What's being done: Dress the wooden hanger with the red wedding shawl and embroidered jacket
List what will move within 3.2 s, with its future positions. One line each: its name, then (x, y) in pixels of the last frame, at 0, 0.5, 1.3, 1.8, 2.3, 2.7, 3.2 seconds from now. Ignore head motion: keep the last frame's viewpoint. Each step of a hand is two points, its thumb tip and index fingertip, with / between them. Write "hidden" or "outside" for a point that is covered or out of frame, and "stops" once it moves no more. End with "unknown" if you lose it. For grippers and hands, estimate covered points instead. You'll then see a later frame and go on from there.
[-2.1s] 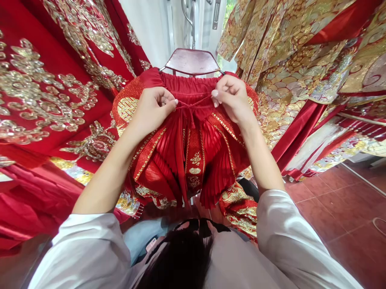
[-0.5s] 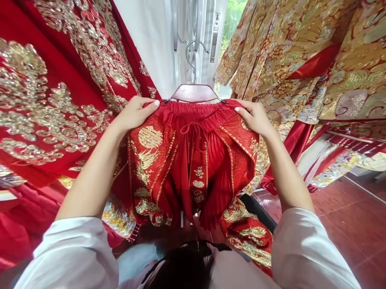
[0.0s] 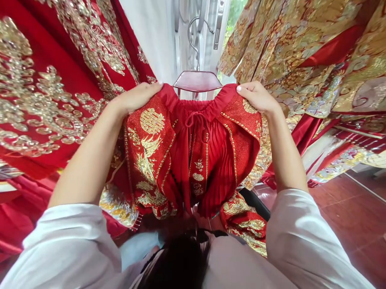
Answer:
red pleated wedding shawl with drawstring: (194, 149) (195, 148) (195, 147) (197, 149) (197, 148) (197, 144) (197, 136)
left hand: (165, 82)/(159, 101) (158, 108)/(147, 105) (159, 66)/(143, 87) (148, 96)/(136, 111) unknown
right hand: (235, 87)/(235, 103) (250, 108)/(243, 105) (239, 91)/(231, 102) (246, 109)/(238, 105) (246, 106)/(240, 105) (235, 89)/(239, 103) (239, 121)/(249, 104)

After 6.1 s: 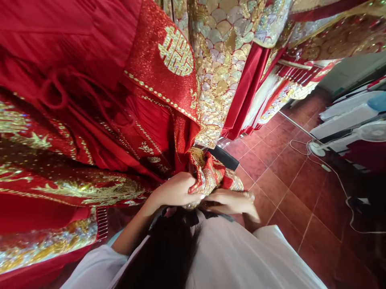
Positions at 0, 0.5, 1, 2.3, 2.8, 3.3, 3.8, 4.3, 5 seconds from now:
red pleated wedding shawl with drawstring: (103, 104) (103, 104) (103, 104) (103, 104) (103, 104) (103, 104) (155, 122) (149, 118) (154, 116)
red jacket with gold phoenix embroidery: (212, 177) (177, 208) (62, 226) (6, 190) (73, 156) (30, 173) (36, 165) (33, 157) outside
left hand: (201, 197)/(191, 199) (158, 241)/(140, 256) (85, 220)/(85, 180) unknown
right hand: (205, 212)/(202, 206) (172, 192)/(169, 200) unknown

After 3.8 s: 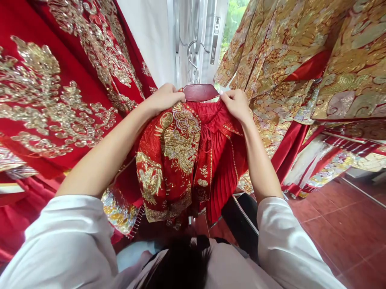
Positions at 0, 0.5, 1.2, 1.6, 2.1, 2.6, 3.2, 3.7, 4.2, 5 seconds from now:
red pleated wedding shawl with drawstring: (217, 153) (218, 148) (215, 145) stops
red jacket with gold phoenix embroidery: (169, 157) (166, 153) (167, 151) (167, 151) (167, 151) (165, 156) (166, 152) (167, 150) (166, 144) (163, 132)
wooden hanger with metal hook: (200, 92) (201, 91) (199, 90) (198, 91) (198, 91) (203, 92) (199, 87) hidden hidden (191, 88)
left hand: (187, 99)/(182, 105) (197, 97)/(188, 96) (195, 100)/(198, 97) (194, 99)/(197, 96) (196, 100)/(196, 98) (200, 101)/(210, 85) (205, 95)/(211, 100) (211, 97)/(220, 86) (218, 95)/(214, 91) (215, 94)/(216, 93)
right hand: (219, 90)/(222, 104) (210, 103)/(216, 106) (207, 101)/(204, 105) (201, 108)/(200, 112) (199, 107)/(198, 106) (207, 102)/(204, 106) (212, 100)/(210, 105) (204, 106)/(208, 104) (208, 95)/(216, 100) (223, 90)/(226, 94)

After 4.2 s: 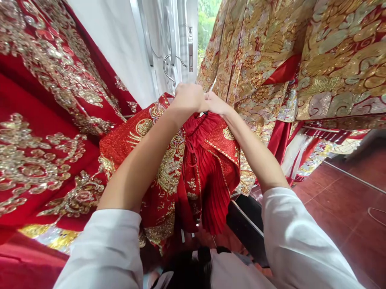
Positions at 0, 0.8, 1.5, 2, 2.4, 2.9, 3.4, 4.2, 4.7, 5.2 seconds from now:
red jacket with gold phoenix embroidery: (154, 165) (149, 152) (143, 155) (148, 153) (151, 152) (155, 147) (170, 151) (179, 160) (183, 163) (179, 162)
left hand: (202, 106)/(198, 101) (199, 105)/(199, 103) (202, 98)/(201, 99) (198, 92)/(202, 92) (225, 119)/(234, 108) (221, 128)/(233, 118) unknown
right hand: (192, 106)/(201, 110) (207, 99)/(210, 103) (210, 109)/(211, 111) (213, 113)/(215, 115) (251, 124)/(246, 123) (302, 88)/(297, 87) (214, 177)/(208, 159) (198, 92)/(205, 107) (224, 122)/(217, 124) (222, 128)/(229, 121)

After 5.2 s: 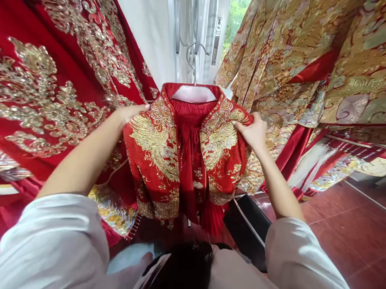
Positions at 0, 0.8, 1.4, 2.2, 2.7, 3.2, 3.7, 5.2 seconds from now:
left hand: (160, 106)/(154, 110) (188, 140)/(162, 121) (176, 182)/(181, 174) unknown
right hand: (235, 122)/(243, 117) (226, 144)/(255, 133) (214, 175)/(210, 168) (188, 166)/(185, 164) (192, 154)/(196, 139) (206, 191)/(208, 184) (213, 203)/(216, 199) (199, 206)/(202, 199)

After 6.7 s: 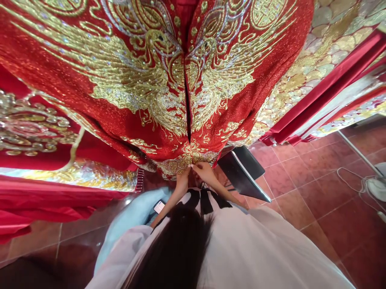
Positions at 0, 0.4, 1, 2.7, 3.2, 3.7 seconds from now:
red jacket with gold phoenix embroidery: (187, 96) (188, 93) (187, 93) (185, 106) (184, 101) (182, 82)
right hand: (191, 166)/(193, 173) (192, 165)/(193, 170) (191, 155)/(192, 158) unknown

